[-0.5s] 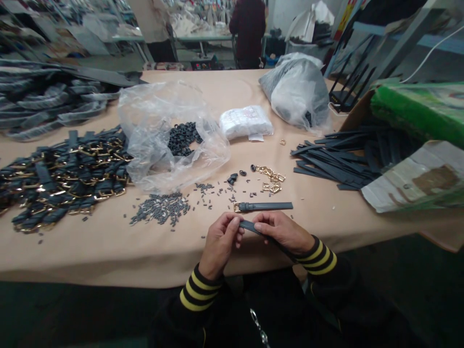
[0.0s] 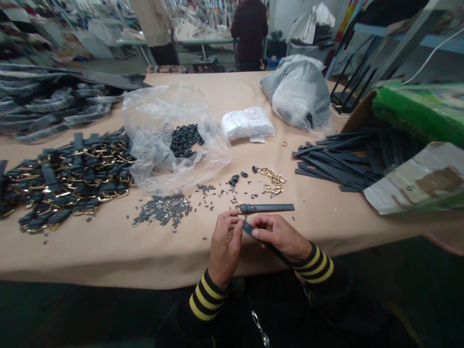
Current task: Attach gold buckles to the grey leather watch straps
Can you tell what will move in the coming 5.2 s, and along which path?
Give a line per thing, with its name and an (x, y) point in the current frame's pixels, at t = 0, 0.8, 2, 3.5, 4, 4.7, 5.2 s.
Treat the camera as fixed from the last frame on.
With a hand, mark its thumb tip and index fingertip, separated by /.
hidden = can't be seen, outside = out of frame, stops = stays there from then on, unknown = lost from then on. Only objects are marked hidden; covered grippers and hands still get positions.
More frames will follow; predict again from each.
grey leather watch strap: (271, 247) (275, 229) (278, 233) (300, 214) (287, 230) (279, 230) (274, 230)
gold buckle: hidden hidden hidden (275, 184) (260, 208) (267, 231) (262, 231)
small grey keeper loop: hidden (234, 176) (254, 212) hidden hidden hidden hidden
left hand: (242, 224)/(245, 223) (230, 186)/(236, 185) (252, 212)/(254, 213) (273, 183)/(269, 189) (266, 209)/(260, 210) (268, 220)/(262, 222) (255, 221)/(258, 225)
right hand: (251, 232)/(249, 232) (261, 216)/(261, 218) (261, 217)/(264, 230) (290, 197)/(288, 200) (275, 220)/(272, 225) (269, 231)/(264, 225) (266, 231)/(259, 232)

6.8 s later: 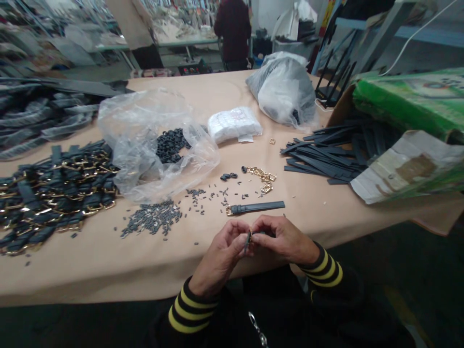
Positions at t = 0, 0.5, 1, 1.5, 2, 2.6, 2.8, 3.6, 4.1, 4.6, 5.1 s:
grey leather watch strap: (270, 236) (266, 239) (263, 230) (251, 211) (246, 207) (253, 205) (254, 206) (252, 207) (254, 217) (269, 238) (271, 238)
gold buckle: (248, 238) (238, 231) (237, 229) (227, 220) (224, 218) (229, 223) (230, 225) (231, 228) (231, 231) (238, 241) (240, 241)
small grey keeper loop: (233, 175) (233, 175) (233, 175) (234, 178) (235, 181) (248, 213) (248, 215) (247, 220) (246, 224) (251, 239) (252, 240)
left hand: (247, 236)/(250, 230) (247, 232)/(239, 237) (250, 230)/(246, 235) (239, 216)/(237, 224) (236, 213)/(234, 221) (242, 220)/(240, 226) (243, 220)/(241, 225) (239, 222)/(246, 228) (244, 227)/(246, 233) (253, 237)/(254, 243) (256, 239)/(253, 247)
right hand: (253, 238)/(253, 240) (254, 243)/(257, 244) (252, 235)/(255, 235) (231, 175)/(231, 178) (238, 184)/(236, 179) (252, 217)/(251, 212) (251, 219)/(251, 214) (242, 230)/(243, 229) (259, 215)/(253, 209) (265, 240)/(268, 249) (263, 242)/(268, 248)

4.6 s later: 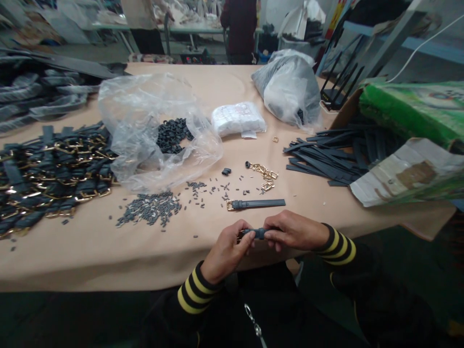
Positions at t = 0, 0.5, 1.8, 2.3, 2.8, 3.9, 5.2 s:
grey leather watch strap: (271, 234) (272, 234) (263, 213) stops
grey leather watch strap: hidden hidden hidden hidden (268, 247) (273, 254) (287, 213)
gold buckle: (240, 235) (241, 235) hidden (236, 211) stops
small grey keeper loop: (260, 234) (262, 235) hidden hidden (250, 211) stops
small grey keeper loop: (252, 234) (254, 235) hidden hidden (244, 211) stops
left hand: (255, 232)/(255, 238) (258, 235)/(254, 242) (240, 212)/(241, 204) unknown

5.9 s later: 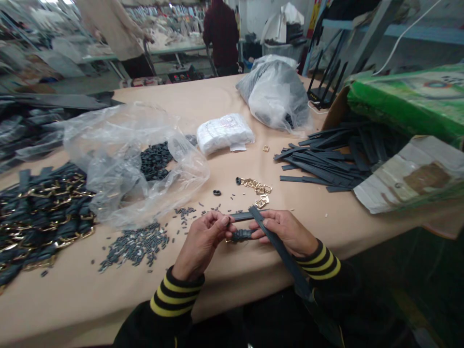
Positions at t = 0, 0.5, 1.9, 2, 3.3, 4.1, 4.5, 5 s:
grey leather watch strap: (280, 248) (264, 262) (270, 267) (269, 271) (280, 246) (278, 258) (279, 261) (273, 262)
gold buckle: hidden hidden hidden hidden (255, 223) (248, 246) (251, 244) (259, 260)
small grey keeper loop: (230, 219) (233, 241) hidden hidden hidden hidden hidden hidden
left hand: (230, 219)/(227, 223) (235, 240)/(233, 241) (242, 250)/(244, 259) (241, 246)/(243, 256) (260, 222)/(257, 225) (249, 248)/(249, 244) (252, 251)/(255, 246) (255, 254)/(252, 254)
right hand: (258, 221)/(253, 221) (248, 247)/(250, 255) (243, 258)/(246, 262) (246, 257)/(250, 264) (256, 232)/(258, 236) (254, 249)/(260, 253) (263, 248)/(263, 252) (261, 259)/(260, 258)

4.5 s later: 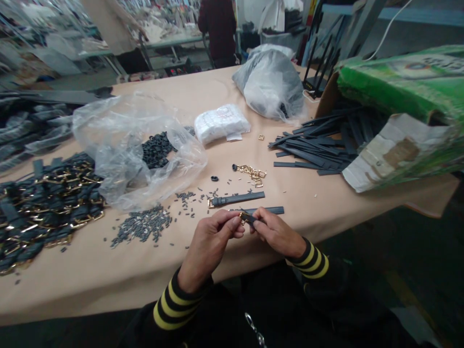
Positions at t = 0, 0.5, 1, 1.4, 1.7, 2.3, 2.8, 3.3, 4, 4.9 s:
grey leather watch strap: (268, 232) (261, 231) (262, 228) (259, 228) (258, 230) (257, 231) (256, 230) (256, 237) (260, 234) (243, 219)
gold buckle: (241, 215) (250, 229) (245, 228) (244, 230) (243, 233) (245, 232) (244, 228) (243, 231) (237, 236) (216, 224)
left hand: (242, 220)/(245, 217) (245, 223)/(244, 225) (243, 226)/(249, 223) (240, 222)/(245, 221) (236, 225)/(241, 231) (244, 227)/(240, 230) (240, 225)/(238, 227) (240, 227)/(240, 222) (244, 238)/(240, 237) (226, 219)/(226, 227)
right hand: (255, 221)/(254, 225) (251, 229)/(251, 228) (248, 228)/(245, 226) (250, 227)/(249, 229) (248, 228)/(247, 230) (250, 229)/(249, 229) (245, 229)/(249, 225) (242, 230)/(246, 226) (244, 238)/(245, 234) (222, 208)/(224, 209)

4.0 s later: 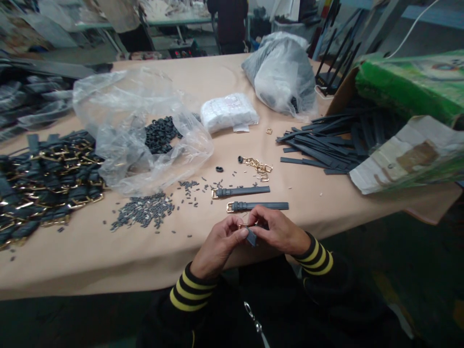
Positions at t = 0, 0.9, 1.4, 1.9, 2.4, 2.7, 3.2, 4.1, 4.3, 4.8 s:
grey leather watch strap: (266, 227) (249, 211) (239, 207) (242, 195) (252, 202) (248, 198) (249, 202) (264, 228) stops
gold buckle: (243, 227) (220, 214) (213, 213) (215, 214) (224, 218) (224, 218) (226, 222) (230, 230) (233, 231) (234, 230)
small grey keeper loop: (220, 169) (220, 169) (227, 185) (236, 206) (237, 211) (236, 210) (240, 216) (247, 228) (246, 229) hidden
left hand: (251, 230)/(246, 229) (231, 210)/(231, 218) (226, 208)/(227, 215) (227, 208)/(227, 214) (234, 214)/(233, 221) (235, 216)/(234, 222) (228, 214)/(236, 224) (246, 228)/(244, 231) (250, 228)/(247, 233) (250, 229)/(248, 234)
right hand: (249, 230)/(251, 227) (228, 198)/(229, 200) (220, 167)/(219, 171) (238, 210)/(239, 213) (242, 215)/(243, 220) (241, 215)/(237, 211) (235, 219)/(232, 220) (261, 231)/(267, 236) (262, 232)/(264, 243) (255, 231)/(267, 238)

